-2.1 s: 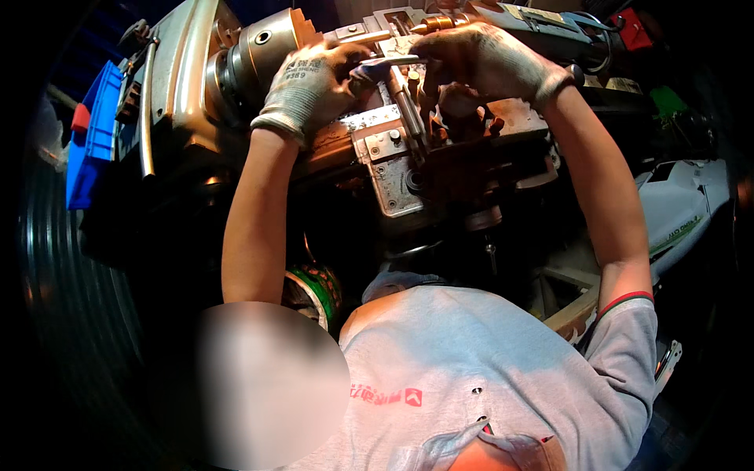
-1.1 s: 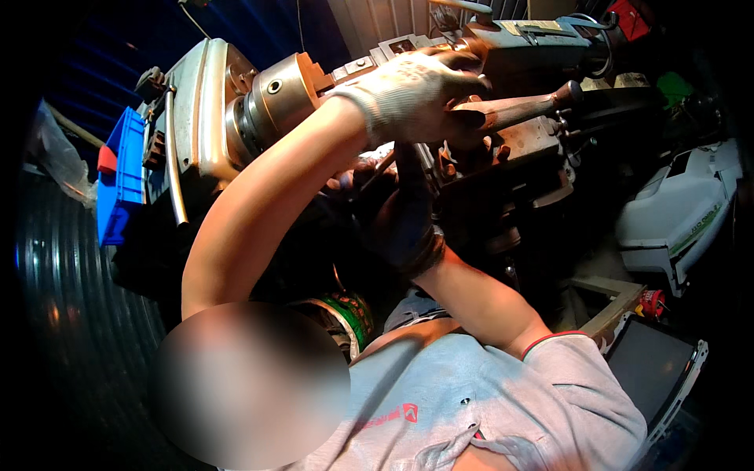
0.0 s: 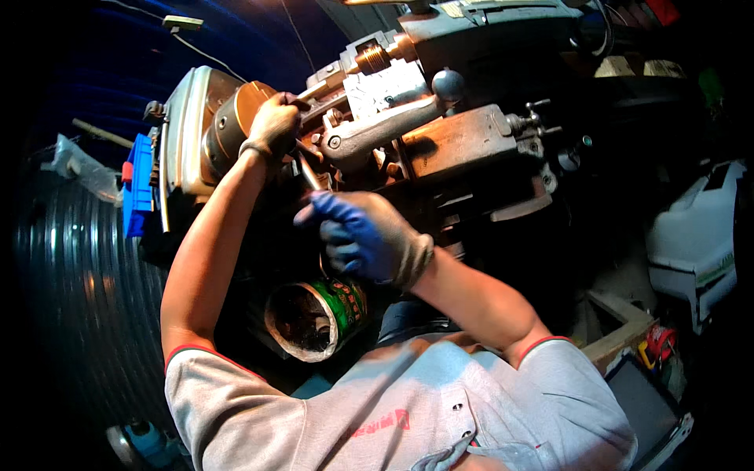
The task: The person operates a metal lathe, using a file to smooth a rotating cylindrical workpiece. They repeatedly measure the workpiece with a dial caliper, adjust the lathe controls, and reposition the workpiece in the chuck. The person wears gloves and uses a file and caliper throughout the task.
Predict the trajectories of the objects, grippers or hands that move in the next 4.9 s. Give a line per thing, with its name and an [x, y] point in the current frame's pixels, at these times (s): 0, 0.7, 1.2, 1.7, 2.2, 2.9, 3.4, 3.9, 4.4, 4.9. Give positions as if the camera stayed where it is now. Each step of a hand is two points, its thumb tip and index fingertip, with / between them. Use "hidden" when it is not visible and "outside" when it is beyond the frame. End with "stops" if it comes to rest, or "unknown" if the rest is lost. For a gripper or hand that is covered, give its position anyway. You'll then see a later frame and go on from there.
T-handle socket wrench: [310, 174] [283, 123] [289, 102] [303, 99] [302, 135] [234, 131] [517, 223] [541, 203] [558, 150] [563, 156]
cylindrical steel bar with cross hole: [258, 200] [258, 200] [258, 200] [258, 200] [258, 200] [354, 154] [336, 165] [358, 207] [352, 187] [358, 190]
left hand: [291, 107]/[299, 103] [305, 193]/[307, 180] [276, 118]/[281, 91] [293, 101]/[293, 91] [298, 177]/[298, 159] [354, 114]/[367, 106] [320, 139]/[347, 135] [358, 184]/[354, 194] [365, 189]/[341, 178] [361, 207]/[342, 187]
right hand: [319, 183]/[306, 216] [273, 162]/[303, 145] [312, 122]/[317, 113] [319, 117]/[332, 102] [297, 110]/[305, 79] [257, 141]/[268, 113] [517, 222]/[517, 203] [538, 195]/[531, 184] [540, 178]/[554, 164] [557, 176]/[571, 164]

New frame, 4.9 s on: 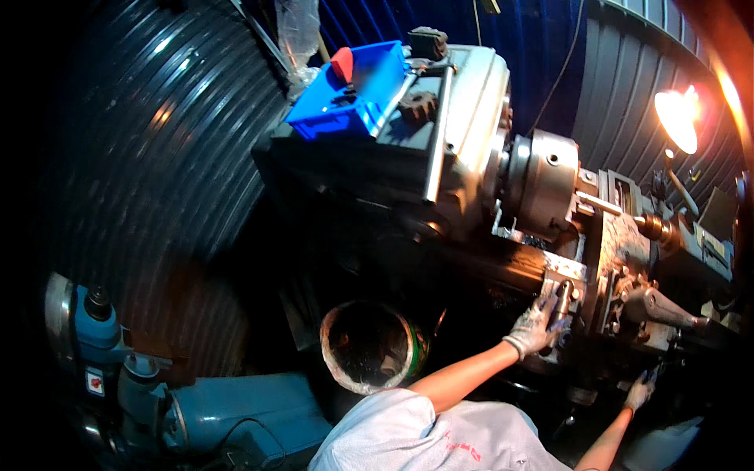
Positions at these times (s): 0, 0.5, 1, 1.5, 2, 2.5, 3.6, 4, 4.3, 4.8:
T-handle socket wrench: [659, 363] [655, 380] [644, 401] [636, 398] [641, 390] [651, 369] hidden hidden hidden hidden
dark knurling tool: hidden hidden hidden hidden [334, 59] [543, 195] [607, 266] [609, 288] stops
left hand: [563, 323]/[556, 293] [340, 91]/[351, 88] [355, 87]/[355, 70] [355, 89]/[343, 86] [338, 51]/[324, 50] [515, 159]/[497, 132] [595, 331]/[597, 303] [597, 332]/[596, 305] [599, 330]/[600, 298] [599, 328]/[602, 294]
right hand: [647, 373]/[658, 370] [644, 391]/[650, 395] [624, 425]/[626, 426] [603, 434]/[605, 434] [607, 436]/[611, 435] [686, 355]/[693, 323] [625, 260]/[619, 254] [622, 275]/[618, 272] [610, 272]/[614, 275] [618, 283]/[612, 280]

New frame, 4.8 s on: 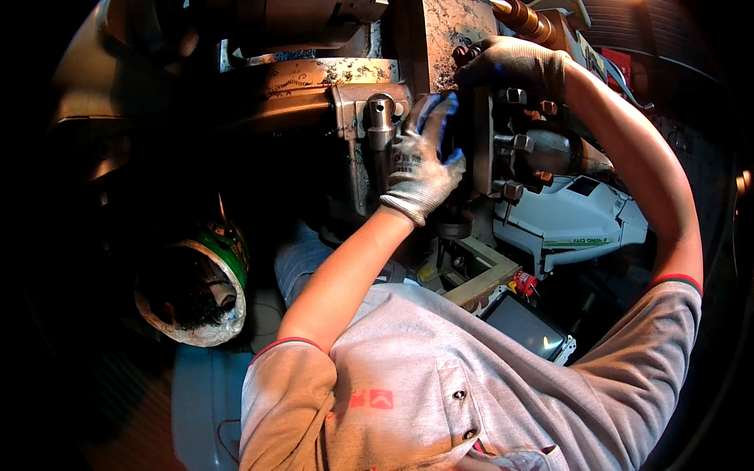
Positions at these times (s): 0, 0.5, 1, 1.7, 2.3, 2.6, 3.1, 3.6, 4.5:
dark knurling tool: [464, 104] [460, 97] [455, 92] [449, 89] [448, 86] [450, 86] [459, 86] stops
left hand: [458, 155]/[451, 108] [455, 159]/[451, 122] [453, 160]/[451, 123] [450, 155]/[446, 123] [447, 157]/[447, 119] stops
right hand: [471, 87]/[456, 81] [458, 72]/[463, 72] [527, 112]/[513, 81] [524, 99]/[508, 73] [512, 99]/[510, 81] [508, 98]/[511, 85] [520, 97]/[516, 77] stops

